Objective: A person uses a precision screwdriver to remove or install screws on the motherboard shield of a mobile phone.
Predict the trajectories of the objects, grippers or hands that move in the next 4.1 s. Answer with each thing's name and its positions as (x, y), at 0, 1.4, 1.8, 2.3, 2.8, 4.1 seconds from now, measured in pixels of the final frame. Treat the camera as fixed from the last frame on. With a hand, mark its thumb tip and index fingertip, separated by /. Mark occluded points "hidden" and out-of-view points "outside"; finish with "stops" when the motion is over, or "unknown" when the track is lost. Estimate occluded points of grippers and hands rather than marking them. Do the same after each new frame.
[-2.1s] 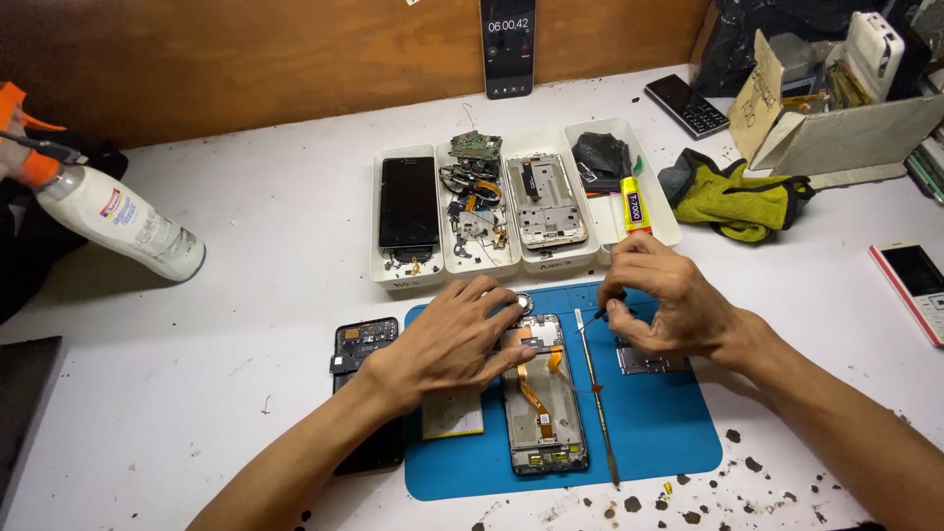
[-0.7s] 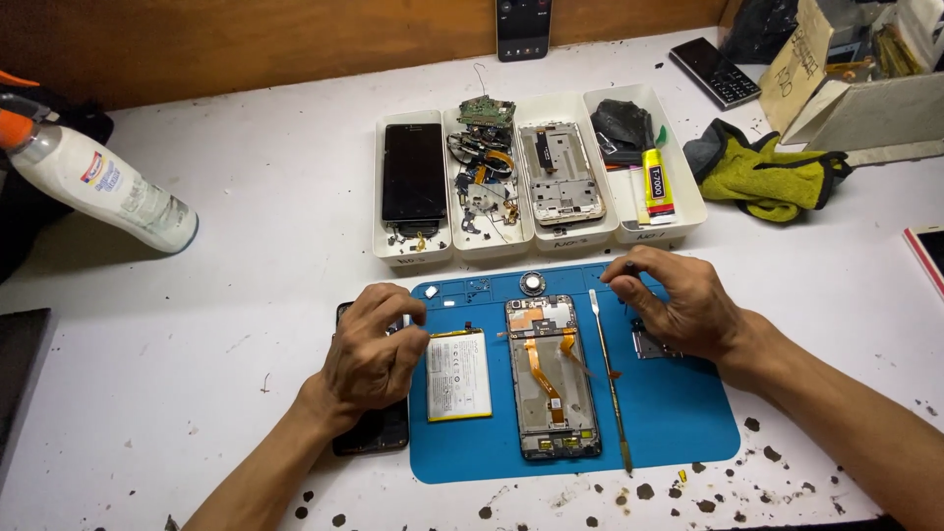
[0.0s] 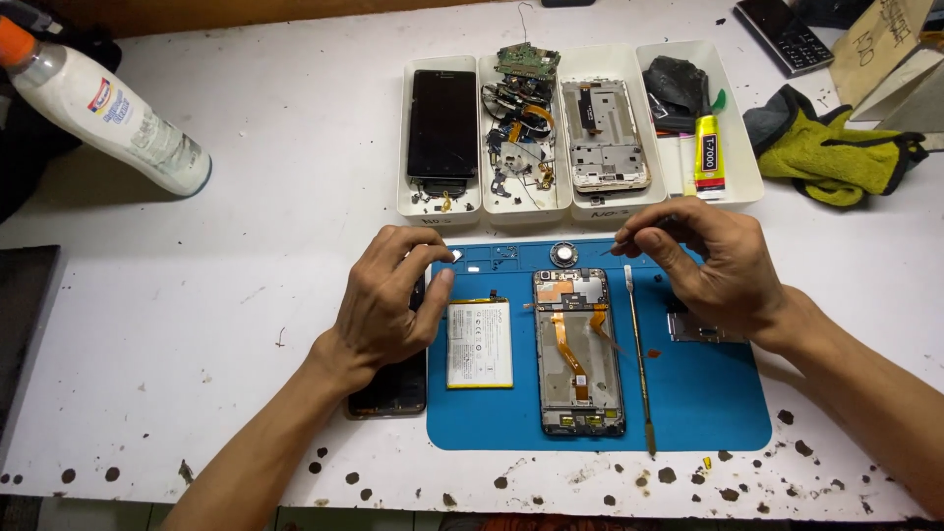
small black precision screwdriver: (631, 240) (537, 231) (538, 234) (538, 234) (539, 232) (640, 246)
left hand: (449, 273)/(446, 257) (444, 262)/(454, 254) (444, 263)/(454, 257) (443, 263)/(455, 257) (444, 265)/(456, 258) (533, 336)/(545, 297)
right hand: (640, 246)/(628, 230) (529, 233)/(514, 224) (526, 233)/(513, 226) (526, 234)/(513, 225) (528, 232)/(514, 223) (649, 239)/(639, 233)

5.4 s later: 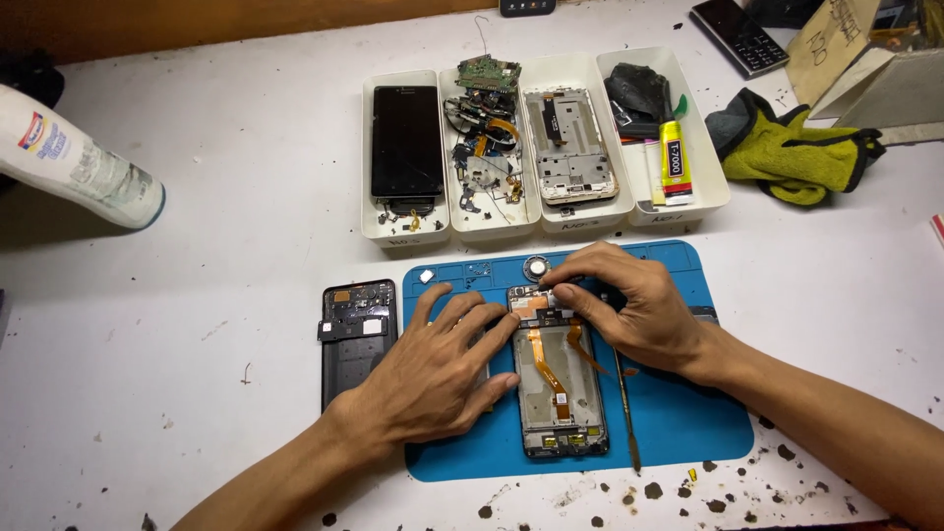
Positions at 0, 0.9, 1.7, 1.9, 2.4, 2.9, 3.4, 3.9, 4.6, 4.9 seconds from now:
small black precision screwdriver: (572, 282) (570, 286) (564, 286) (563, 287) (563, 288) (564, 289) (562, 290) (561, 292) (517, 287) (512, 277)
right hand: (558, 296)/(547, 276) (553, 304)/(546, 283) (553, 297)/(546, 279) (553, 298)/(546, 280) (550, 302)/(544, 283) (550, 302)/(544, 283) (551, 304)/(543, 285) (548, 304)/(541, 286) (509, 290)/(500, 281) (506, 274)/(511, 279)

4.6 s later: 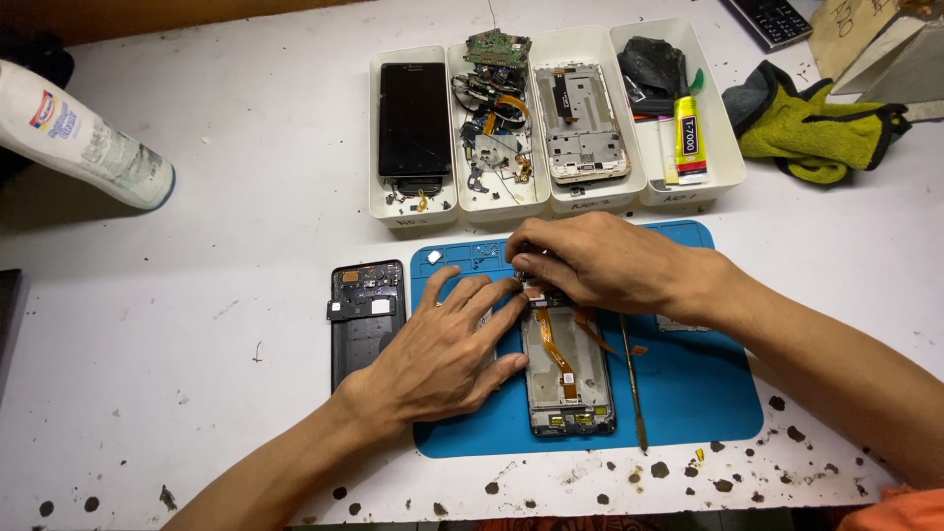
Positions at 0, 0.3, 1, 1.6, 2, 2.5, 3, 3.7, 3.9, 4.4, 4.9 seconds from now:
right hand: (519, 268)/(510, 259) (516, 253)/(521, 257) (513, 256)/(502, 245) (530, 262)/(484, 225) (522, 252)/(494, 245) (521, 254)/(506, 249) (531, 259)/(509, 257) (535, 255)/(505, 252) (531, 251)/(504, 249) (525, 254)/(507, 249) (528, 256)/(505, 258)

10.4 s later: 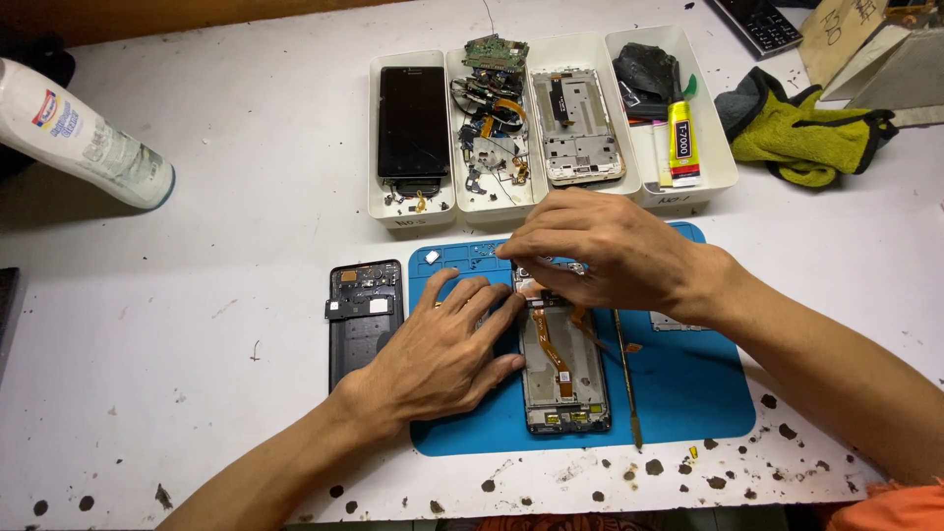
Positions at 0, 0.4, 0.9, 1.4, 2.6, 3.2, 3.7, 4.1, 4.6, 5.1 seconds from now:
small black precision screwdriver: (515, 265) (515, 269) (512, 260) (514, 267) (514, 266) (515, 266) (591, 212) (626, 221) (603, 236) (592, 246)
left hand: (522, 357)/(523, 300) (522, 357)/(523, 302) (522, 356)/(523, 302) (523, 358)/(524, 301) (523, 358)/(522, 301) (523, 357)/(524, 300) (494, 324)/(497, 276) (460, 275)/(458, 254) (485, 296)/(486, 261) (544, 299)/(546, 257)
right hand: (522, 259)/(504, 261) (518, 262)/(506, 265) (518, 256)/(500, 255) (520, 258)/(506, 263) (520, 259)/(506, 264) (517, 256)/(506, 262) (606, 207)/(593, 199) (643, 225)/(633, 205) (628, 242)/(610, 234) (622, 254)/(608, 247)

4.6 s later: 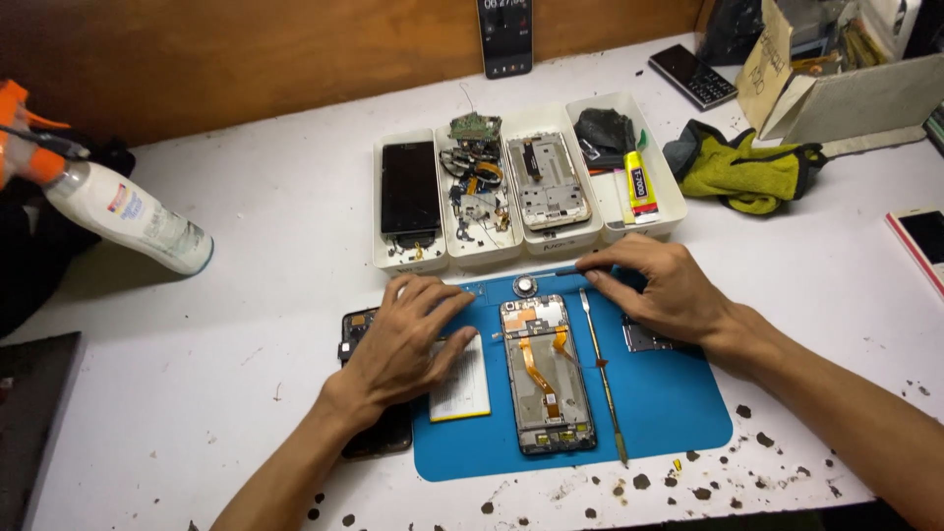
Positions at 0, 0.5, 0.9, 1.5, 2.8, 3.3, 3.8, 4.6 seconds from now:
left hand: (473, 329)/(473, 299) (525, 329)/(526, 293) stops
right hand: (594, 274)/(578, 268) (595, 285)/(582, 280) (591, 287)/(580, 281) (589, 285)/(578, 279) (597, 274)/(584, 271) (586, 284)/(578, 279) stops

